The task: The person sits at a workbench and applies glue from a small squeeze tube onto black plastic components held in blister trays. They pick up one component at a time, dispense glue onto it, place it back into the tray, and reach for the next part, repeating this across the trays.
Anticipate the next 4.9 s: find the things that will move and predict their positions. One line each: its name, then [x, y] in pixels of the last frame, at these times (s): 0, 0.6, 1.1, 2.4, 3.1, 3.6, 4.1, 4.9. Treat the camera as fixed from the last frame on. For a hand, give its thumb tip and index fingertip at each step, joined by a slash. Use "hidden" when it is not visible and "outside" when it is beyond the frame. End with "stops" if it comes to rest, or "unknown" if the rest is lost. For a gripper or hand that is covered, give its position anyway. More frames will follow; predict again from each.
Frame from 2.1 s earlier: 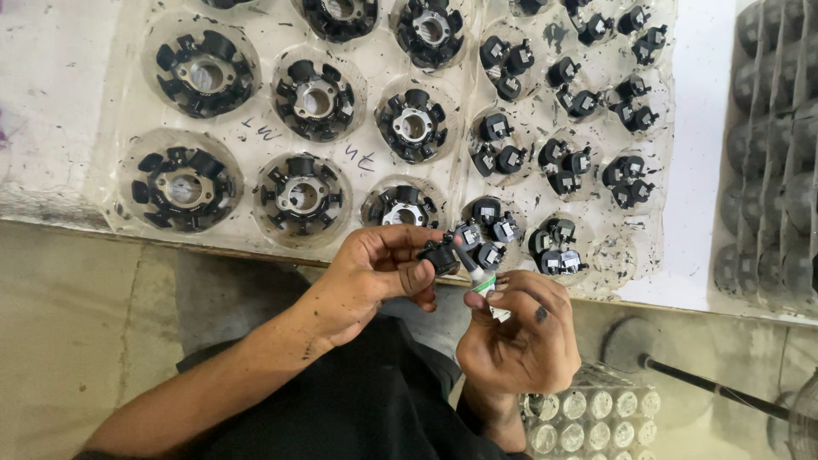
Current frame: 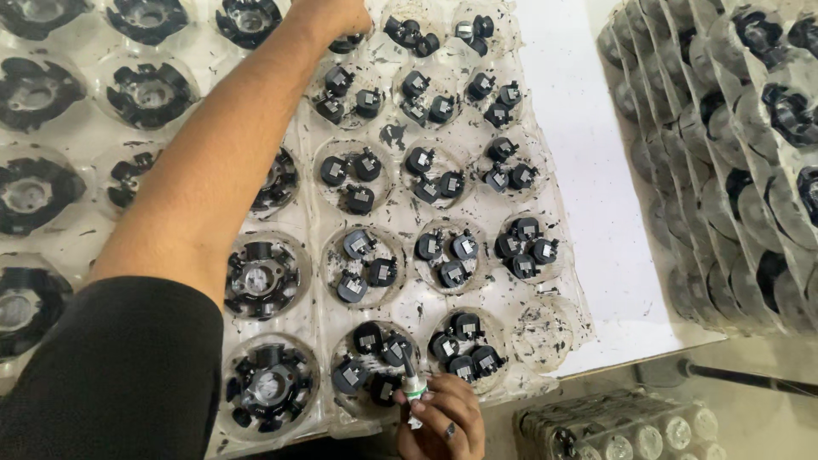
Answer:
small glue tube with green band: [414, 390] [418, 392] [420, 408] [354, 455] outside [357, 454] [346, 450] [361, 442]
small black plastic component: hidden outside [347, 216] [288, 403] [308, 401] [306, 412] [312, 416] [308, 405]
left hand: [371, 28]/[363, 13] [393, 8]/outside [361, 253]/[360, 201] [306, 434]/[294, 368] [317, 433]/[316, 367] [279, 435]/[330, 382] [287, 436]/[334, 389] [296, 419]/[324, 384]
right hand: [403, 401]/[418, 405] [406, 393]/[425, 404] [408, 406]/[432, 424] [361, 447]/outside outside [360, 445]/outside outside [368, 446]/[384, 451]

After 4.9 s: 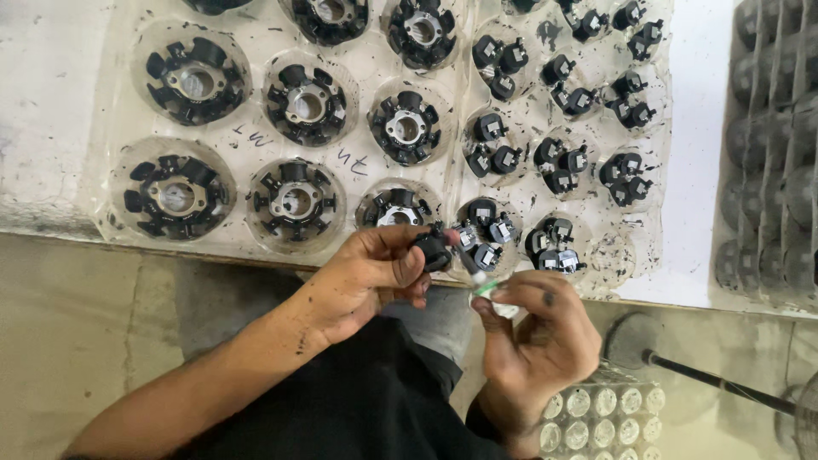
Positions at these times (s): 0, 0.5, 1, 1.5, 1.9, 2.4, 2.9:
small glue tube with green band: [484, 286] [503, 279] [501, 315] [549, 320] [540, 270] [482, 258] [454, 247]
small black plastic component: [433, 250] outside hidden hidden hidden hidden hidden
left hand: [427, 256]/[446, 239] [502, 18]/outside unknown
right hand: [487, 291]/[508, 295] [497, 281]/[518, 287] [489, 317]/[510, 327] [540, 324]/[562, 333] [573, 292]/[562, 276] [499, 262]/[508, 237] [466, 264]/[502, 236]

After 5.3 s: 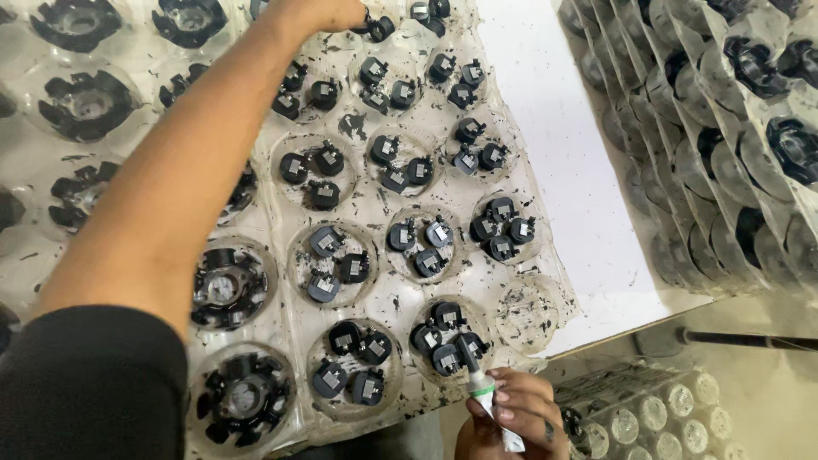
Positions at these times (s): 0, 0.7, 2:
small glue tube with green band: [483, 388] outside outside
small black plastic component: [362, 23] [322, 379] [308, 426]
left hand: [364, 18]/[352, 13] [315, 405]/[336, 342] [274, 441]/[336, 398]
right hand: [467, 392]/[502, 409] outside outside

